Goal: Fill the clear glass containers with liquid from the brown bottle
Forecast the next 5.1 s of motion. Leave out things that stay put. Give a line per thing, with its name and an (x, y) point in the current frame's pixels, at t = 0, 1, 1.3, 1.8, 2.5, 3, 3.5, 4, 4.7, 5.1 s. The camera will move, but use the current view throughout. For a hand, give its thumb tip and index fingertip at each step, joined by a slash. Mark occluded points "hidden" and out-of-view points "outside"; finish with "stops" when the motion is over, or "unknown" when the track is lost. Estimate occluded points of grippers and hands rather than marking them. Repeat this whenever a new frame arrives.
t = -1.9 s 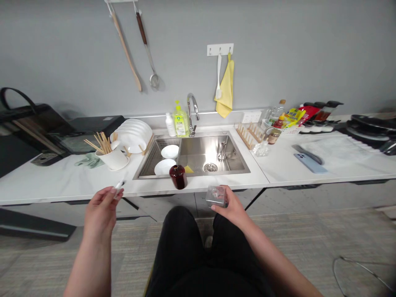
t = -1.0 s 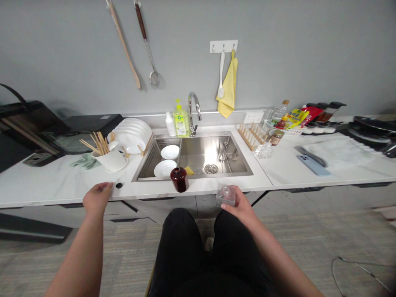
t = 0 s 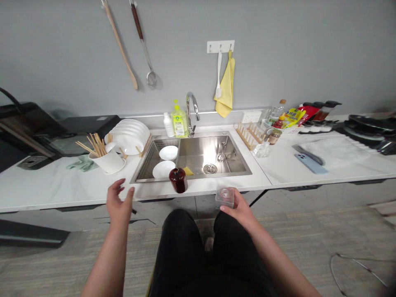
brown bottle: (178, 180) (186, 162) (190, 152) (193, 154) stops
square clear glass bottle: (225, 197) (219, 163) (210, 154) (208, 157) (208, 158) stops
left hand: (132, 187)/(122, 179) (193, 171)/(184, 157) (196, 158)/(188, 147) (197, 160)/(192, 149) (195, 160)/(193, 149) (194, 160)/(194, 149) stops
right hand: (220, 207)/(224, 194) (213, 171)/(218, 160) (207, 160)/(211, 153) (206, 163)/(209, 153) (206, 163)/(209, 151) (206, 164)/(209, 154) stops

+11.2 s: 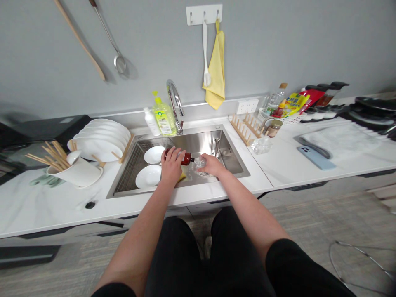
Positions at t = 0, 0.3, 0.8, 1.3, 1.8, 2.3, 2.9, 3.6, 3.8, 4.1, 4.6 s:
brown bottle: (178, 157) (178, 157) (178, 156) (178, 156) (179, 156) (179, 155) (179, 153) (180, 151) (180, 151) (181, 149) (182, 148)
left hand: (179, 161)/(186, 151) (179, 162)/(186, 151) (179, 163)/(186, 151) (179, 162)/(186, 151) (179, 162)/(186, 151) (179, 161)/(187, 151) (180, 159)/(188, 148) (180, 157)/(189, 147) (181, 157)/(190, 147) stops

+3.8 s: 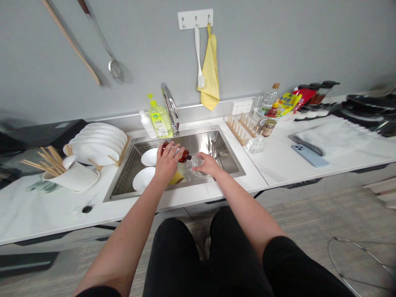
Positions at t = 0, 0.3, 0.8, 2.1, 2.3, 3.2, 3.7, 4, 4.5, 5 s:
brown bottle: (176, 153) (176, 151) (178, 150) (181, 145) (182, 145) (185, 142) (182, 144) (177, 149) (175, 157) (131, 176)
left hand: (176, 158)/(185, 148) (177, 157)/(186, 147) (177, 156)/(188, 147) (182, 153)/(193, 145) (183, 152)/(193, 146) (186, 150)/(197, 145) (182, 151)/(193, 144) (176, 155)/(186, 144) (177, 164)/(173, 149) (142, 179)/(127, 170)

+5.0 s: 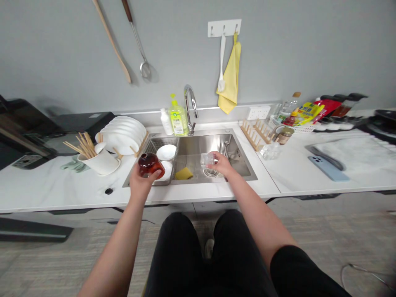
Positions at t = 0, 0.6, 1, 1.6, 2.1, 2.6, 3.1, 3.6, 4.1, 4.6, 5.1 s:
brown bottle: (151, 167) (80, 180) (85, 179) stops
square clear glass bottle: (207, 160) (208, 160) (207, 164) (208, 162) (207, 164) (208, 166) stops
white spray pump with tube: hidden hidden hidden (96, 193) (116, 172) (195, 155) (207, 159) stops
left hand: (160, 170)/(147, 160) (93, 180)/(71, 180) (95, 181)/(75, 180) (103, 192)/(99, 190) (122, 175)/(117, 170) (195, 159)/(197, 154) (205, 162)/(209, 160) (207, 162)/(210, 160) (210, 161)/(209, 154) (207, 166)/(212, 160) (210, 165)/(212, 160)

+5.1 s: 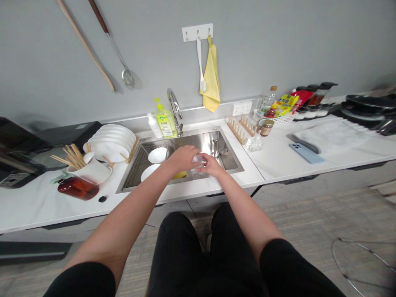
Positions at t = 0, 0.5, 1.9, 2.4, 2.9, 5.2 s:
brown bottle: (79, 188) (79, 188) (79, 188) (79, 188) (79, 188) (152, 185)
square clear glass bottle: (197, 165) (197, 165) (198, 159) (240, 156) (261, 151) (250, 156)
white spray pump with tube: (196, 158) (195, 156) (198, 154) (243, 151) (264, 145) hidden
small black bottle cap: (102, 199) (102, 199) (102, 199) (102, 199) (102, 199) (132, 179)
left hand: (197, 162)/(199, 157) (197, 161)/(199, 152) (183, 170)/(184, 166) (186, 174)/(187, 171) (187, 174)/(187, 171) (117, 175)/(130, 176)
right hand: (195, 171)/(197, 158) (195, 171)/(196, 158) (197, 165)/(202, 155) (234, 157)/(246, 152) (254, 153)/(270, 151) (181, 193)/(181, 173)

